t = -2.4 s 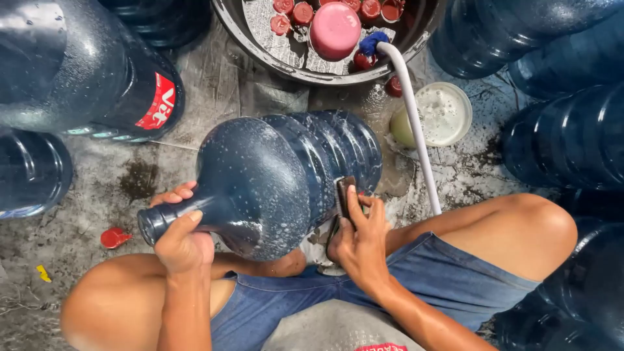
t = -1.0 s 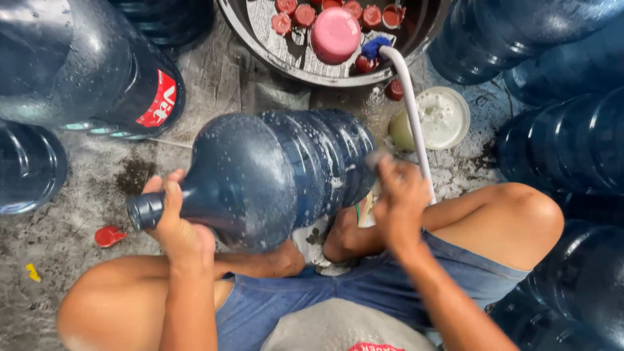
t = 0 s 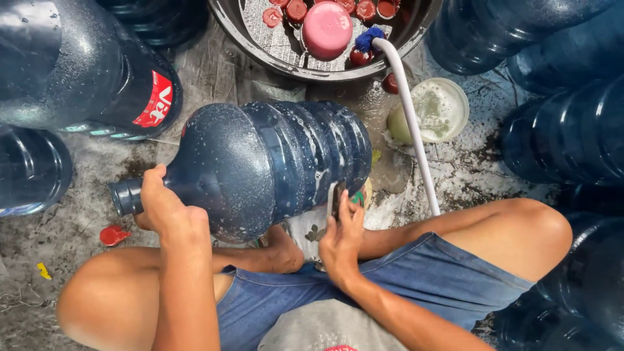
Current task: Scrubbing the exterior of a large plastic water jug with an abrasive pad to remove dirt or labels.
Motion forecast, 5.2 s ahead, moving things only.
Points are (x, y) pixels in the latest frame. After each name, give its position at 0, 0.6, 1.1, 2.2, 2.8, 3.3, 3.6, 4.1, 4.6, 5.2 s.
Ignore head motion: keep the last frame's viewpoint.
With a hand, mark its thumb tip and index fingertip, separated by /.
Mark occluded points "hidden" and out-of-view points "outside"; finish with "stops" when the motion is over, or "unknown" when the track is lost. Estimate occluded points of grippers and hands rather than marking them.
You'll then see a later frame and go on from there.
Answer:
blue plastic water jug: (255, 168) (255, 165) (257, 178) (266, 185) (266, 185) (261, 186) (270, 185) (263, 183) (266, 180) (271, 174)
dark abrasive scrubbing pad: (336, 199) (342, 180) (332, 133) (300, 113) (327, 121) (354, 165) (337, 134) (369, 174) (312, 193) (369, 184)
left hand: (161, 153)/(145, 198) (167, 154)/(145, 197) (187, 174)/(160, 179) (188, 181)/(165, 184) (189, 183)/(166, 188) (167, 146)/(151, 207) (212, 183)/(189, 170) (175, 182)/(159, 182) (178, 185)/(166, 191) (189, 160)/(172, 171)
right hand: (333, 217)/(344, 191) (336, 195)/(352, 166) (338, 157)/(335, 128) (302, 113)/(293, 113) (328, 130)/(338, 127) (353, 185)/(351, 158) (343, 143)/(333, 128) (365, 189)/(375, 165) (306, 217)/(317, 180) (357, 199)/(373, 174)

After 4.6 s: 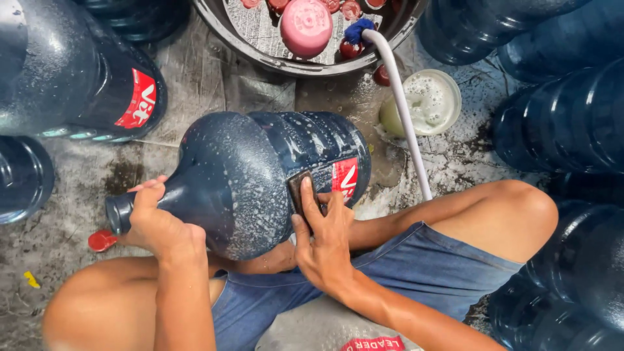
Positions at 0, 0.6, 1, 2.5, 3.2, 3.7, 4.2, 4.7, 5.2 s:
dark abrasive scrubbing pad: (301, 193) (361, 180) (405, 125) (358, 182) (355, 145) (326, 120) (433, 96) (366, 170) (310, 118)
left hand: (160, 190)/(148, 197) (170, 165)/(152, 177) (170, 184)/(147, 182) (156, 182)/(135, 185) (168, 195)/(150, 190) (155, 197)/(141, 198) (171, 199)/(141, 172) (158, 176)/(144, 183) (157, 174)/(142, 181)
right hand: (297, 217)/(306, 180) (348, 196)/(365, 170) (403, 148)/(405, 122) (355, 197)/(364, 175) (358, 158)/(362, 136) (337, 122)/(329, 111) (436, 106)/(434, 99) (361, 189)/(372, 164) (316, 110)/(324, 124)

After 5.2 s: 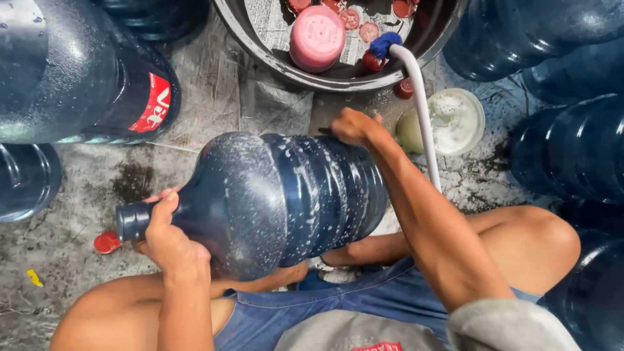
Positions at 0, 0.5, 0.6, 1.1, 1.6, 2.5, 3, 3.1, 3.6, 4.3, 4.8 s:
blue plastic water jug: (265, 201) (269, 196) (273, 197) (262, 204) (270, 200) (279, 201) (285, 208) (282, 208) (277, 212) (279, 206) (277, 207)
dark abrasive scrubbing pad: (328, 131) (348, 139) (329, 122) (354, 186) (319, 126) (444, 116) (350, 139) (370, 138) (350, 135) (371, 169) (354, 191)
left hand: (176, 193)/(160, 200) (191, 220)/(168, 208) (193, 220)/(170, 207) (156, 208)/(154, 218) (194, 221)/(163, 217) (216, 246)/(180, 200) (226, 251)/(197, 240) (226, 251)/(197, 242) (226, 261)/(196, 249) (216, 237)/(178, 232) (207, 252)/(179, 236)
right hand: (335, 123)/(341, 137) (358, 160)/(352, 129) (343, 125)/(330, 141) (367, 216)/(358, 173) (329, 123)/(330, 124) (439, 125)/(443, 111) (362, 159)/(354, 129) (374, 145)/(368, 128) (354, 157)/(353, 130) (374, 187)/(377, 163) (355, 214)/(358, 179)

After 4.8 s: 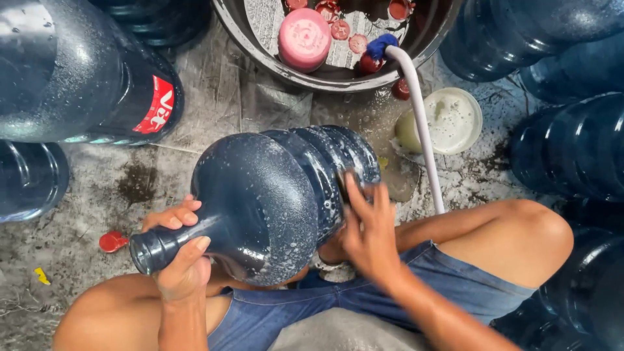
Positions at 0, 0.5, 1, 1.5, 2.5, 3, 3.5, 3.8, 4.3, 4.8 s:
blue plastic water jug: (270, 200) (261, 206) (254, 201) (343, 195) (310, 178) (304, 164) (314, 192) (316, 219) (317, 238) (312, 239)
dark abrasive scrubbing pad: (347, 185) (303, 171) (394, 158) (478, 105) (454, 128) (390, 202) (379, 183) (318, 212) (313, 157) (327, 224)
left hand: (202, 243)/(175, 227) (196, 237)/(163, 232) (142, 229)/(133, 223) (164, 204)/(170, 202) (306, 169)/(264, 106) (316, 150)/(257, 84) (302, 181)/(284, 126) (246, 201)/(244, 149) (244, 249)/(248, 177) (232, 266)/(226, 182)
right hand: (348, 209)/(350, 173) (317, 203)/(302, 166) (403, 161)/(402, 149) (493, 129)/(470, 106) (459, 140)/(449, 141) (410, 224)/(425, 220) (432, 222)/(392, 190) (398, 245)/(326, 219) (354, 206)/(319, 162) (406, 263)/(336, 232)

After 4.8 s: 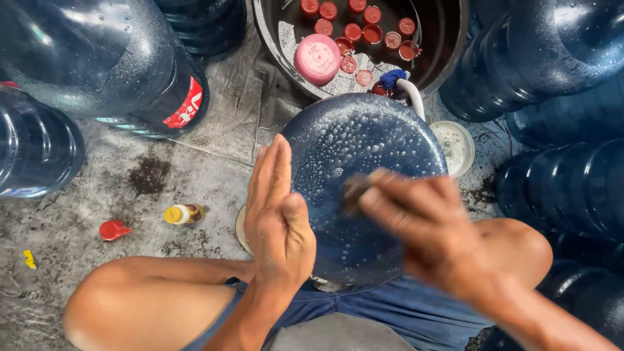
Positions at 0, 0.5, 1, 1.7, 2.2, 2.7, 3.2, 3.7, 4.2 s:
blue plastic water jug: (353, 192) (354, 171) (355, 153) (337, 137) (333, 137) (335, 148) (337, 150) (334, 145) (332, 131)
dark abrasive scrubbing pad: (355, 195) (437, 138) (362, 224) (389, 190) (409, 159) (360, 196) (400, 158) (425, 152) (388, 210)
left hand: (292, 202)/(284, 145) (309, 163)/(284, 123) (291, 140)/(287, 104) (302, 134)/(255, 97) (296, 142)/(250, 103) (297, 140)/(258, 96) (298, 139)/(265, 93) (295, 129)/(266, 81) (291, 117)/(257, 72)
right hand: (417, 236)/(367, 196) (435, 184)/(441, 143) (396, 271)/(371, 228) (384, 223)/(398, 203) (427, 187)/(421, 163) (395, 233)/(374, 203) (356, 248)/(418, 150) (440, 188)/(439, 157) (376, 227)/(407, 215)

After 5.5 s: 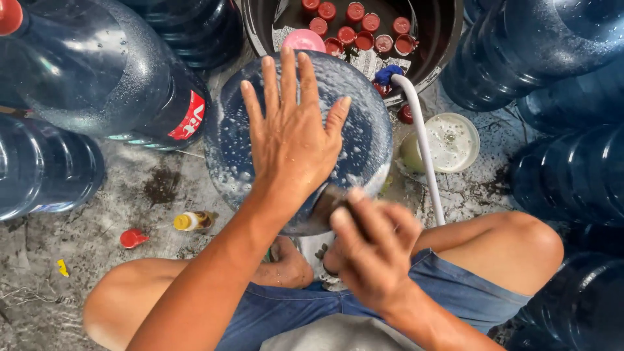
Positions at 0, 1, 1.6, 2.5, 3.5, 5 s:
blue plastic water jug: (298, 142) (302, 139) (305, 161) (304, 193) (327, 196) (335, 204)
dark abrasive scrubbing pad: (332, 207) (392, 183) (373, 196) (336, 256) (323, 204) (330, 258)
left hand: (347, 98)/(302, 53) (338, 115)/(308, 67) (341, 156)/(340, 101) (296, 153)/(281, 104) (305, 145)/(321, 116) (309, 174)/(305, 127)
right hand: (330, 249)/(338, 214) (384, 200)/(402, 183) (362, 237)/(387, 200) (383, 274)/(341, 254) (369, 229)/(332, 204) (381, 276)/(333, 258)

